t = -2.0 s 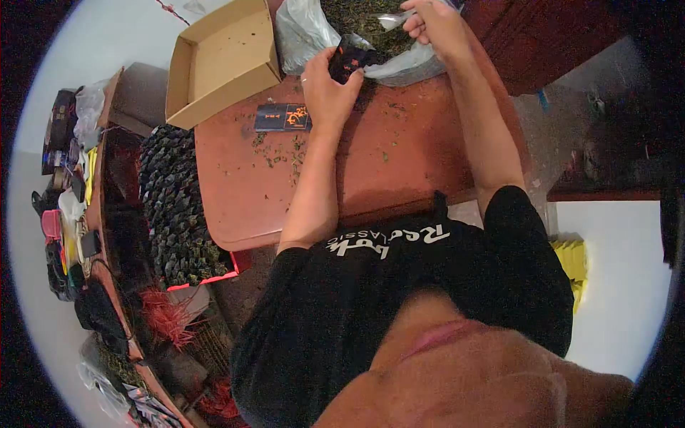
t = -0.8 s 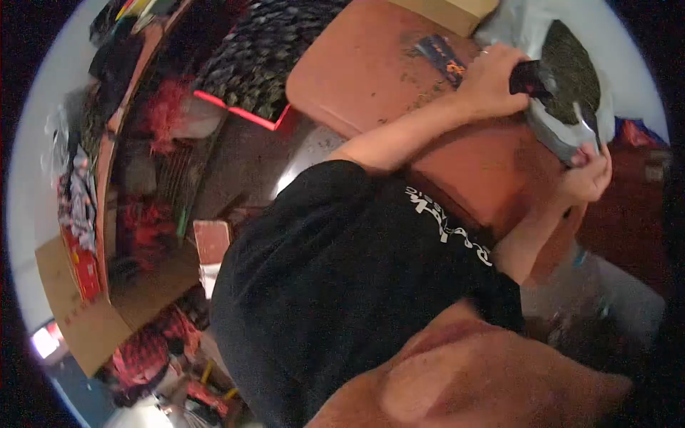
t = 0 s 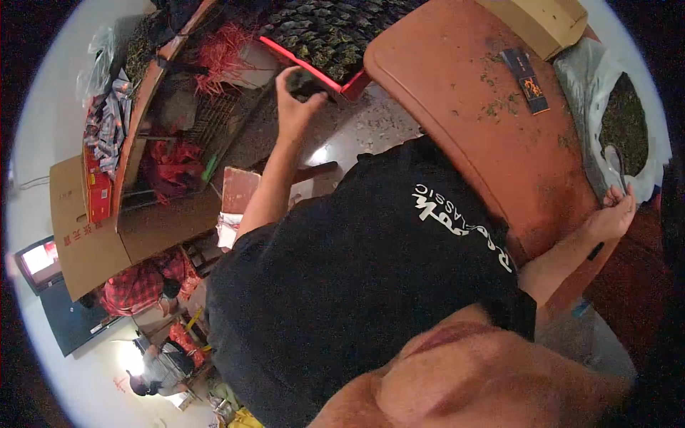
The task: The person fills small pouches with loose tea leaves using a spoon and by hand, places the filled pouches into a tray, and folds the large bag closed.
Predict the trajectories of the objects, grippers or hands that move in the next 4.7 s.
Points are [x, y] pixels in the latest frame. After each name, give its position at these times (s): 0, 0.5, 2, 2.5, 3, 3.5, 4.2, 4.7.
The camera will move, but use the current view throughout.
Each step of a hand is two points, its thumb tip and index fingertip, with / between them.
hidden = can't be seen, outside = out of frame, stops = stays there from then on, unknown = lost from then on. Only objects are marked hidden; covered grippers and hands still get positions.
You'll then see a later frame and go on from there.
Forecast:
small black tea pouch: [304, 85] [298, 74] [348, 65] [347, 55] hidden hidden hidden hidden
small black tea pouch: [524, 80] [524, 80] [524, 80] [524, 80] [530, 85] [535, 84] [588, 139] [595, 136]
metal spoon: [615, 167] [612, 165] [605, 155] [605, 154] [607, 158] [607, 155] [599, 146] [602, 151]
left hand: [325, 92]/[298, 68] [319, 75]/[291, 61] [351, 79]/[345, 50] [359, 67]/[345, 34] [514, 77]/[537, 64] [518, 84]/[542, 67] [585, 165]/[612, 126] [596, 167]/[631, 134]
right hand: [629, 197]/[629, 184] [626, 190]/[624, 176] [617, 178]/[615, 165] [616, 179]/[616, 164] [618, 179]/[615, 168] [611, 171]/[610, 164] [599, 162]/[605, 152] [606, 166]/[609, 154]

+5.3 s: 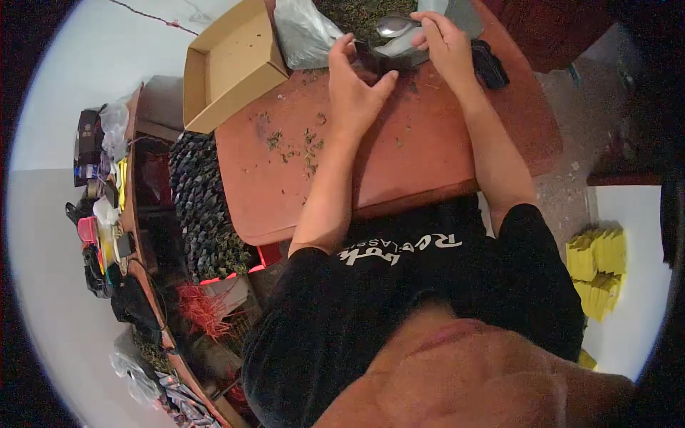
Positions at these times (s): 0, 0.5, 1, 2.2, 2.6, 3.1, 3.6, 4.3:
small black tea pouch: [371, 60] [345, 59] [354, 57] [346, 40] [351, 29] [360, 31] [359, 36] [345, 39]
metal spoon: [401, 26] [370, 31] [385, 22] outside outside outside [374, 27] [363, 2]
left hand: [395, 74]/[344, 37] [368, 63]/[331, 41] [375, 66]/[339, 42] [360, 53]/[326, 15] [363, 47]/[336, 7] [366, 49]/[349, 11] [366, 48]/[351, 18] [358, 48]/[333, 23]
right hand: [424, 21]/[410, 16] [382, 21]/[373, 10] [389, 10]/[387, 5] outside outside outside outside outside

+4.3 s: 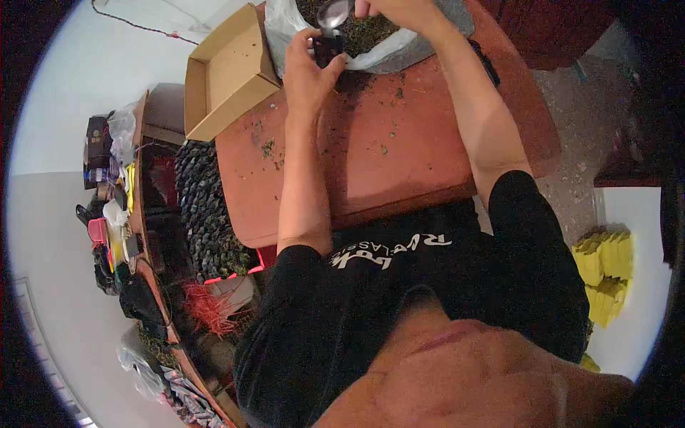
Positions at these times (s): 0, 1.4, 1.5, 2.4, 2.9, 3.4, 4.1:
small black tea pouch: [327, 49] [337, 51] [337, 51] [328, 55] [324, 59] [327, 53] [301, 64]
metal spoon: [338, 12] [359, 13] [353, 16] [337, 24] [358, 42] [352, 12] [340, 9]
left hand: [341, 57]/[314, 34] [347, 62]/[324, 34] [346, 62]/[325, 35] [340, 64]/[314, 42] [336, 66]/[309, 46] [339, 61]/[311, 40] [314, 67]/[266, 49]
right hand: outside outside/[361, 6] outside/[354, 10] outside/[343, 4] [365, 29]/[373, 27] outside outside

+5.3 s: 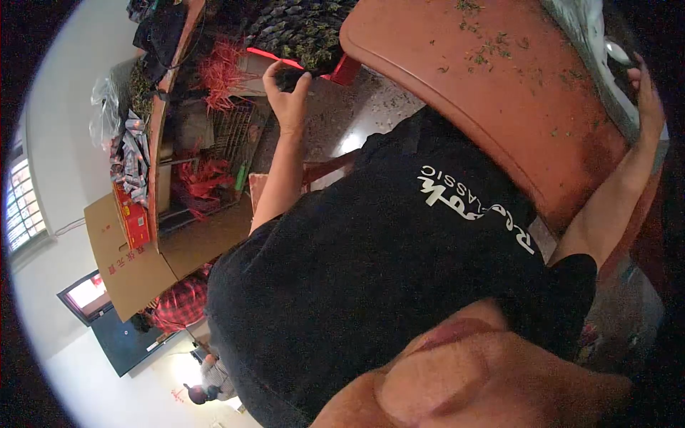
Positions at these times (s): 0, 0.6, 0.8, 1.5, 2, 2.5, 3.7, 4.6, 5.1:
small black tea pouch: [289, 78] [298, 70] [302, 70] [316, 63] [331, 57] hidden hidden hidden hidden
metal spoon: [621, 55] [617, 56] [616, 57] [615, 59] [614, 56] [616, 53] [609, 70] hidden hidden
left hand: [307, 74]/[281, 62] [315, 67]/[290, 59] [319, 70]/[295, 61] [330, 69]/[305, 51] [344, 61]/[317, 41] [345, 63]/[308, 41] [346, 45]/[323, 18] [524, 78]/[529, 38] [569, 77]/[587, 48]

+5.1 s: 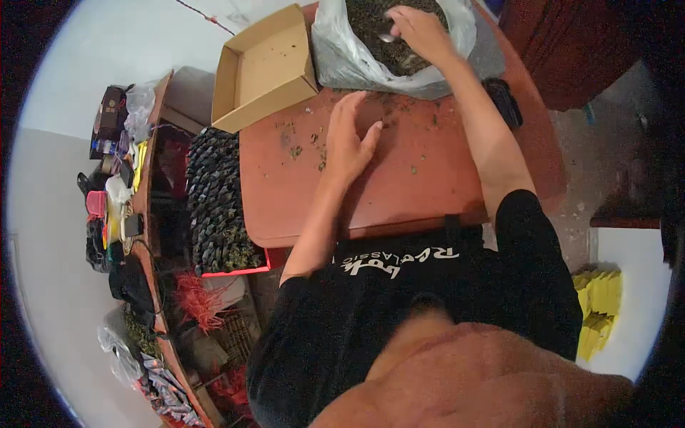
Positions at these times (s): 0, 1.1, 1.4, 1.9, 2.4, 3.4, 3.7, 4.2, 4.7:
metal spoon: [389, 33] outside [393, 19] [406, 17] outside hidden hidden hidden hidden
left hand: [377, 125]/[363, 92] [378, 109]/[371, 89] [379, 108]/[374, 92] [380, 109]/[377, 95] stops
right hand: [393, 23]/[388, 15] outside [392, 17]/[390, 10] [407, 13]/[410, 13] outside outside outside outside [436, 20]/[442, 19]

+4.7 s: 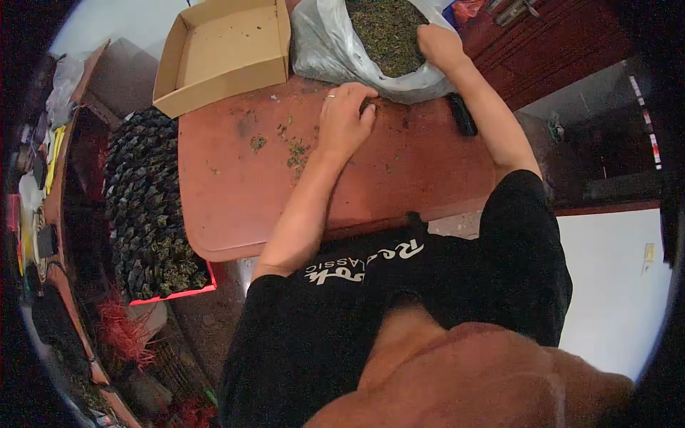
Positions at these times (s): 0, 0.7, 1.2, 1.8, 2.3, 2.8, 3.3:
metal spoon: hidden hidden [434, 39] [437, 120] [431, 127] stops
large plastic bag of tea leaves: [377, 43] [377, 43] [377, 43] [377, 43] [381, 43] [386, 46] [407, 58]
left hand: [370, 108]/[371, 93] [371, 108]/[373, 96] [370, 110]/[372, 97] [381, 74]/[386, 61] [374, 64]/[366, 55] [358, 65]/[346, 60] [370, 99]/[368, 85]
right hand: [422, 35]/[424, 36] [394, 11]/[395, 9] [453, 53]/[451, 41] [443, 144]/[443, 129] [443, 79]/[443, 56] [440, 82]/[442, 77] [471, 117]/[487, 104]

